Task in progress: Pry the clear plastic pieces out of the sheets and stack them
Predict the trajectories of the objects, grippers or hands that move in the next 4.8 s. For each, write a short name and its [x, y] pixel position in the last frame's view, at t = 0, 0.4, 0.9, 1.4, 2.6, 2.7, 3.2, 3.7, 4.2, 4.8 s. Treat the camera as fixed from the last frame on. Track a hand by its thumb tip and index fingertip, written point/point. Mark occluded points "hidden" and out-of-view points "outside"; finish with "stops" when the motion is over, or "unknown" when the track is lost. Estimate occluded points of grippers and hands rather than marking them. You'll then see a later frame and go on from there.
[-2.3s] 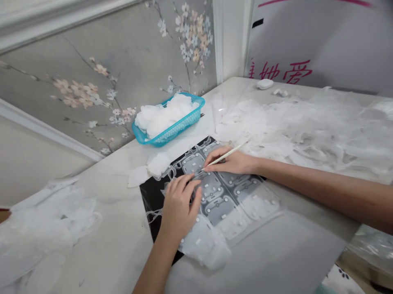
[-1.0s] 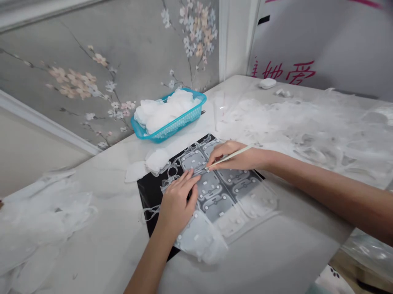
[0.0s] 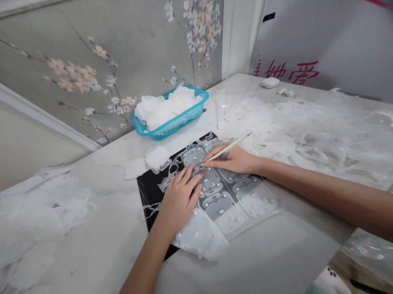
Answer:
pale craft knife: [225, 149] [224, 150] [229, 150] [230, 148] [234, 153] [232, 155] [225, 178] [238, 102] [283, 31] [180, 150]
clear molded plastic sheet: [215, 196] [215, 196] [215, 196] [215, 196] [215, 196] [215, 196] [215, 196] [211, 195] [210, 198] [210, 202]
clear plastic piece: [194, 158] [194, 158] [194, 158] [194, 158] [194, 158] [194, 158] [194, 160] [198, 126] [235, 64] [157, 159]
left hand: [200, 186]/[204, 173] [200, 186]/[205, 173] [200, 186]/[205, 172] [200, 186]/[204, 173] [200, 186]/[203, 173] [200, 186]/[203, 173] [199, 186]/[202, 174] [199, 186]/[202, 173] [195, 188]/[200, 176] [191, 187]/[195, 181]
right hand: [206, 166]/[204, 166] [204, 167]/[201, 167] [211, 165]/[208, 167] [207, 163]/[205, 163] [212, 166]/[210, 168] [212, 167]/[209, 168] [205, 172]/[193, 164] [210, 115]/[205, 118] [246, 54]/[242, 66] [163, 160]/[158, 159]

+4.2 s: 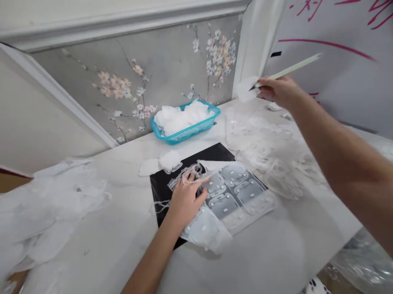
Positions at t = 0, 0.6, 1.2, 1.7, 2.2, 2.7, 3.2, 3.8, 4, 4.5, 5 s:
pale craft knife: [287, 71] [195, 154] [236, 175] [231, 127] [240, 155] [243, 154] [251, 154] [244, 157] [252, 151] [244, 157] [245, 164]
clear molded plastic sheet: [216, 199] [216, 203] [216, 203] [206, 195] [208, 196] stops
clear plastic piece: [247, 89] [171, 160] stops
left hand: [204, 189]/[209, 179] [201, 187]/[204, 183] [214, 219]/[212, 197] [182, 257]/[201, 242] [225, 218]/[224, 194] [229, 205]/[224, 182] [229, 205]/[226, 184] [228, 192]/[227, 177] [227, 192]/[226, 178] stops
right hand: [257, 83]/[253, 92] [180, 160]/[176, 159] [224, 172]/[215, 169] [216, 126]/[212, 136] [224, 166]/[222, 162] [222, 169]/[221, 167] [230, 167]/[231, 169] [228, 168]/[228, 169] [232, 166]/[232, 167] [225, 170]/[224, 170] [222, 168]/[217, 168]

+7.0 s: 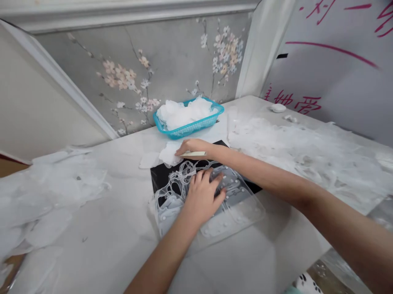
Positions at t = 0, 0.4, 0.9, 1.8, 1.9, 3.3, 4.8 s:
pale craft knife: [193, 154] [241, 141] [257, 161] [264, 169] [264, 167] [257, 175] [254, 165]
clear molded plastic sheet: [206, 204] [202, 200] [200, 195] stops
left hand: [223, 189]/[223, 175] [223, 184]/[215, 167] [228, 189]/[208, 162] [227, 188]/[207, 162] unknown
right hand: [180, 158]/[176, 158] [216, 157]/[213, 155] [234, 180]/[227, 177] [236, 178]/[235, 184] [237, 177]/[236, 184] [232, 183]/[225, 184] [230, 180]/[223, 178]

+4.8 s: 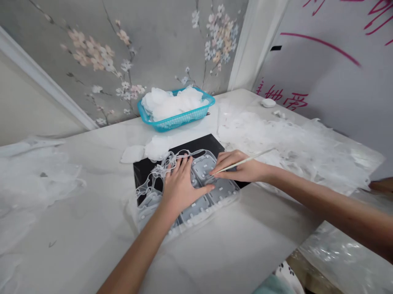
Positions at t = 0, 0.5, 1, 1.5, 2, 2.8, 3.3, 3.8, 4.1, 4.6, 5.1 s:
pale craft knife: [242, 162] [240, 169] [234, 177] [236, 170] [225, 180] [220, 174] [223, 177] [226, 170] [223, 179] [225, 176] [231, 172]
left hand: [213, 185]/[191, 157] [213, 185]/[192, 157] [213, 185]/[192, 157] [214, 187]/[192, 158] [213, 186]/[192, 158] [210, 183]/[189, 157] [212, 186]/[190, 157] [207, 180]/[193, 157] [204, 178]/[199, 167] [210, 182]/[197, 164] [210, 174]/[204, 168]
right hand: [217, 177]/[209, 175] [214, 179]/[208, 181] [213, 180]/[206, 174] [216, 177]/[209, 172] [210, 169]/[205, 165] [204, 167]/[203, 166] [207, 166]/[199, 165] [205, 167]/[201, 165] [215, 172]/[205, 168] [207, 166]/[206, 168] [220, 169]/[212, 163]

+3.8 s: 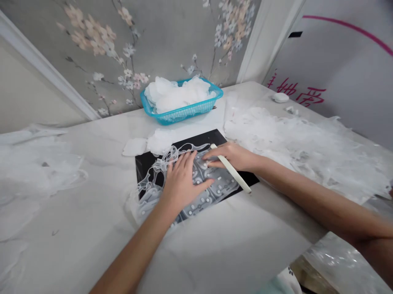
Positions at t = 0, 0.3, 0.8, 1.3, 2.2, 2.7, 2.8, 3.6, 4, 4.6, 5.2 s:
pale craft knife: [231, 168] [227, 177] [230, 174] [237, 170] [247, 167] [251, 145] [264, 142] [269, 144] [267, 163] [265, 159] [259, 176]
clear molded plastic sheet: [185, 185] [187, 185] [187, 185] [189, 183] stops
clear plastic piece: [205, 163] [205, 163] [205, 163] [205, 163] [205, 163] [205, 163] [205, 163] [205, 163] [205, 163] [205, 155] [206, 154]
left hand: [211, 178]/[196, 152] [207, 175]/[202, 163] [214, 180]/[200, 160] [213, 172]/[207, 164] [218, 157]/[216, 161] [218, 164]/[221, 166] [217, 164]/[220, 166] [216, 164]/[222, 164] [216, 163]/[223, 163] [211, 159]/[217, 157] [219, 157]/[217, 160]
right hand: [209, 164]/[204, 161] [219, 169]/[209, 164] [211, 163]/[210, 164] [224, 167]/[217, 160] [231, 161]/[229, 164] [234, 156]/[232, 155] [236, 159]/[234, 160] [239, 158]/[236, 160] [239, 163]/[232, 168] [238, 160]/[233, 165] [240, 165]/[226, 166]

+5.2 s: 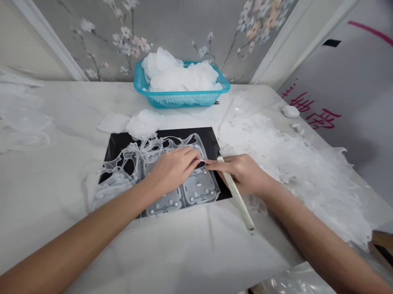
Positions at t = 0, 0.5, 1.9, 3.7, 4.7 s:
pale craft knife: [235, 192] [223, 194] [225, 163] hidden [164, 131]
clear molded plastic sheet: [161, 178] [158, 177] [155, 178] [161, 182] [155, 194]
clear plastic piece: [195, 152] [177, 143] hidden hidden [146, 129]
left hand: [199, 161]/[197, 163] [170, 134]/[169, 137] unknown
right hand: [220, 175]/[206, 171] [215, 176]/[204, 167] [218, 152]/[220, 153] unknown

